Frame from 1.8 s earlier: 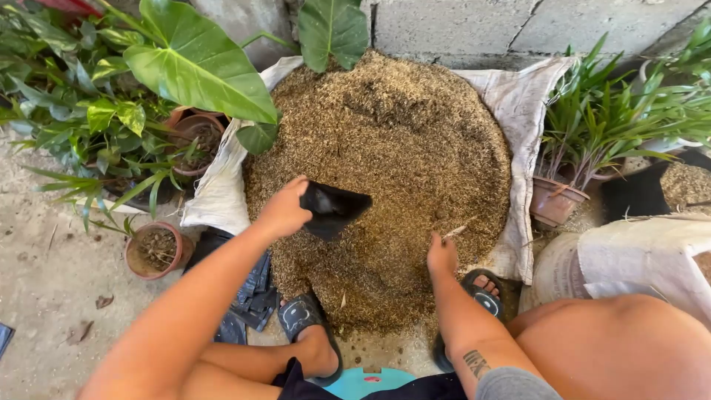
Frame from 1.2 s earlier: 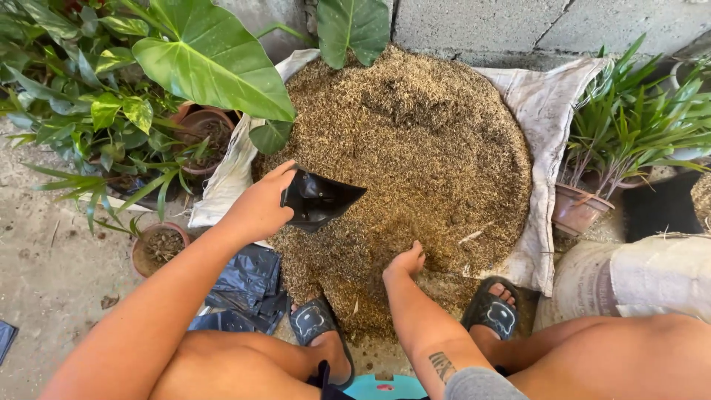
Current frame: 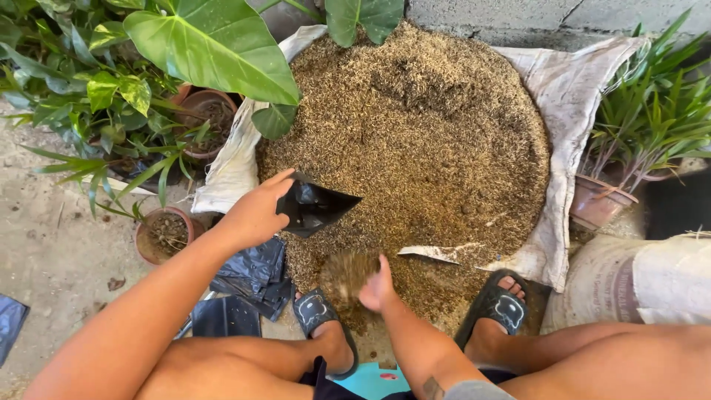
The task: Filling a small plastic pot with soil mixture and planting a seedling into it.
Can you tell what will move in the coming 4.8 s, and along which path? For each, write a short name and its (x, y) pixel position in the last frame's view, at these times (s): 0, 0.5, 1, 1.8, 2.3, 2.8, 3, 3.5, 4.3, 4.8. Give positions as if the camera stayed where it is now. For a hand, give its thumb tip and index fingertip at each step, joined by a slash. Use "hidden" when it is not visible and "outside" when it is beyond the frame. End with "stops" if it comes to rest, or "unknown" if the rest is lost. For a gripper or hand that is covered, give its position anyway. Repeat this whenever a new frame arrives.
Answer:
small black plastic nursery bag: (314, 207) (324, 202) (317, 201) (315, 199) (315, 200) (318, 202) (314, 202) (304, 204) (328, 186) (372, 170)
left hand: (286, 224)/(292, 183) (293, 219)/(302, 180) (286, 219)/(296, 177) (292, 209)/(299, 173) (287, 217)/(292, 179) (289, 219)/(295, 181) (279, 217)/(293, 179) (278, 223)/(282, 186) (295, 202)/(300, 161) (341, 191)/(347, 151)
right hand: (381, 245)/(363, 270) (400, 198)/(376, 205) (414, 167)/(424, 172) (378, 233)/(364, 248) (400, 144)/(383, 146) (382, 276)/(406, 305) (367, 278)/(366, 317) (338, 234)/(340, 260) (382, 136)/(369, 151) (430, 210)/(454, 210)

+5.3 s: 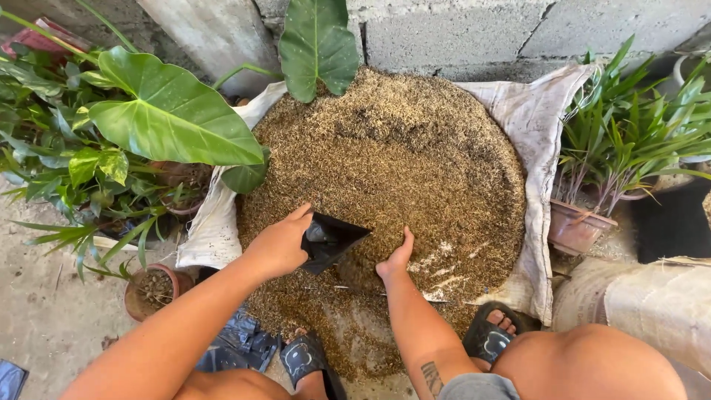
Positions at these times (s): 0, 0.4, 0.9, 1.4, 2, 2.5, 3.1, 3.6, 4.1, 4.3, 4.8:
small black plastic nursery bag: (330, 241) (333, 251) (360, 236) (356, 249) (354, 241) stops
left hand: (303, 259)/(310, 219) (308, 268)/(315, 226) (335, 249)/(347, 211) (342, 251)/(354, 220) (328, 254)/(347, 228) (332, 259)/(352, 228) (332, 266)/(344, 230) (333, 265)/(341, 228) (328, 261)/(342, 231) (327, 259)/(344, 248) (317, 258)/(338, 230)
right hand: (404, 226)/(403, 244) (413, 210)/(390, 206) (445, 224)/(417, 224) (444, 247)/(416, 248) (401, 231)/(379, 236) (382, 228)/(364, 236) (366, 221)/(373, 225) (345, 244)/(352, 237) (373, 242)/(379, 222) (378, 240)/(380, 230) (382, 251)/(377, 223)

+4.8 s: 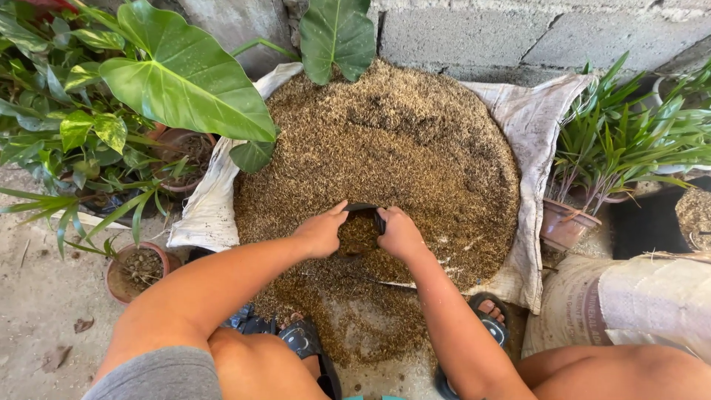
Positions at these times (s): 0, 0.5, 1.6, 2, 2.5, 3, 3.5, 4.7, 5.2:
small black plastic nursery bag: (360, 229) (358, 236) (381, 245) (423, 259) (409, 251) (406, 249) (407, 246) (413, 253) (403, 250)
left hand: (327, 241)/(346, 216) (337, 244)/(346, 227) (348, 252)/(359, 231) (403, 262)/(415, 234) (402, 279)/(404, 276) (407, 266)/(405, 269) (403, 275)/(392, 273) (399, 245)/(399, 240) (389, 246)/(399, 244)
right hand: (381, 242)/(377, 214) (374, 245)/(366, 240) (409, 237)/(410, 242) (442, 253)/(443, 260) (419, 258)/(414, 263) (412, 255)/(407, 254) (401, 258)/(396, 248) (443, 193)/(445, 199) (418, 177)/(403, 183)

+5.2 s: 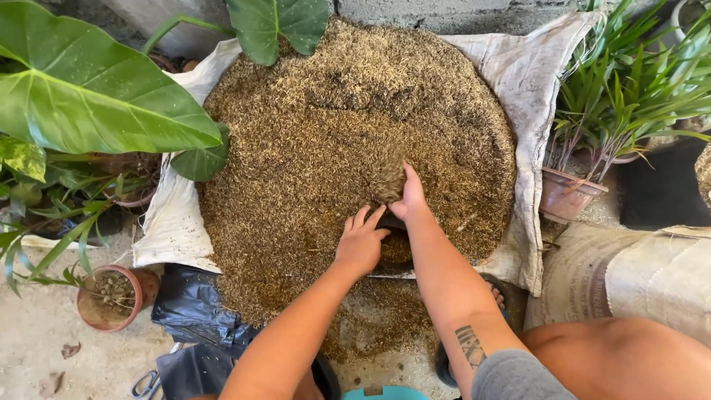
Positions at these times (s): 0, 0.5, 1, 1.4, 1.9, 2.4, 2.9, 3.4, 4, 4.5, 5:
small black plastic nursery bag: (391, 243) (405, 249) (405, 248) (399, 250) (401, 246) (397, 244) (398, 248) (409, 251) (403, 259) (405, 256) (402, 250)
left hand: (375, 242)/(386, 237) (389, 235)/(409, 222) (393, 225)/(402, 229) (387, 229)/(402, 223) (384, 232)/(401, 221) (389, 271)/(394, 253) (391, 267)/(387, 267) (380, 270)/(387, 231) (383, 274)/(388, 234) (385, 272)/(388, 233) (386, 264)/(392, 247)
right hand: (401, 158)/(387, 164) (448, 173)/(429, 175) (410, 234)/(392, 238) (422, 228)/(406, 226) (420, 231)/(430, 231) (415, 238)/(411, 229) (410, 232)/(403, 223) (391, 258)/(387, 230) (414, 257)/(405, 255) (416, 272)/(414, 273) (403, 247)/(391, 236)

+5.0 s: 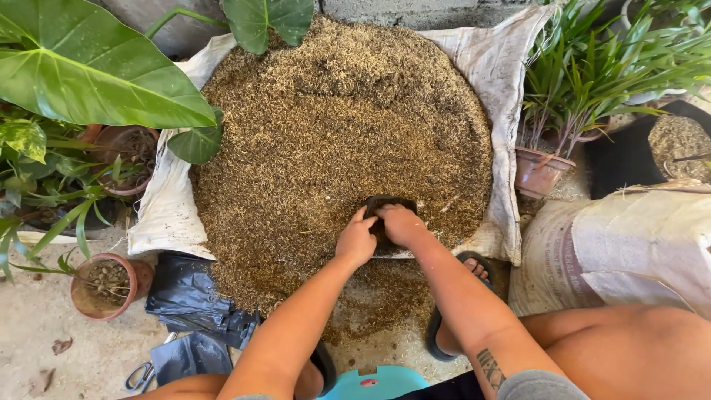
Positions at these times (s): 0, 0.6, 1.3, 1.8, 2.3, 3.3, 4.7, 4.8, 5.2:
left hand: (372, 235)/(377, 222) (374, 230)/(377, 234) (379, 264)/(383, 265) (362, 256)/(369, 258) (374, 233)/(376, 232) (376, 242)/(371, 211) (365, 238)/(367, 243) (365, 240)/(368, 241) (376, 238)/(377, 241)
right hand: (388, 224)/(376, 216) (390, 226)/(383, 214) (403, 147)/(407, 159) (385, 148)/(375, 153) (415, 158)/(397, 159) (388, 197)/(377, 202) (373, 154)/(386, 166) (373, 158)/(372, 166) (374, 163)/(358, 170)

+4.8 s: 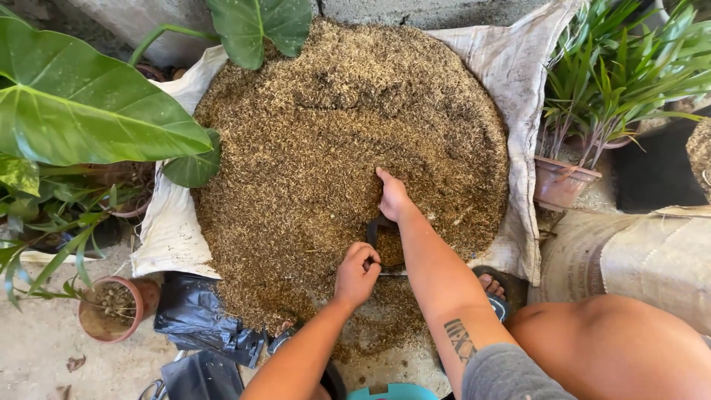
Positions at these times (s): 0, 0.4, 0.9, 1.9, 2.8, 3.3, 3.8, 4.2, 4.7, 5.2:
small black plastic nursery bag: (387, 243) (387, 243) (398, 245) (405, 247) (408, 244) (402, 243) (400, 246) (398, 243) (411, 236) (411, 241)
left hand: (374, 262)/(377, 263) (384, 262)/(386, 264) (382, 260)/(386, 254) (389, 270)/(392, 228) (384, 270)/(393, 234) (378, 272)/(384, 233) (381, 274)/(384, 237) (383, 255)/(385, 241) (389, 246)/(377, 248) (392, 256)/(383, 266)
right hand: (380, 169)/(380, 177) (382, 175)/(365, 182) (400, 167)/(385, 176) (414, 219)/(400, 220) (421, 243)/(426, 237) (412, 260)/(412, 254) (412, 258)/(405, 251) (400, 243)/(395, 238) (439, 222)/(435, 224) (422, 258)/(427, 263)

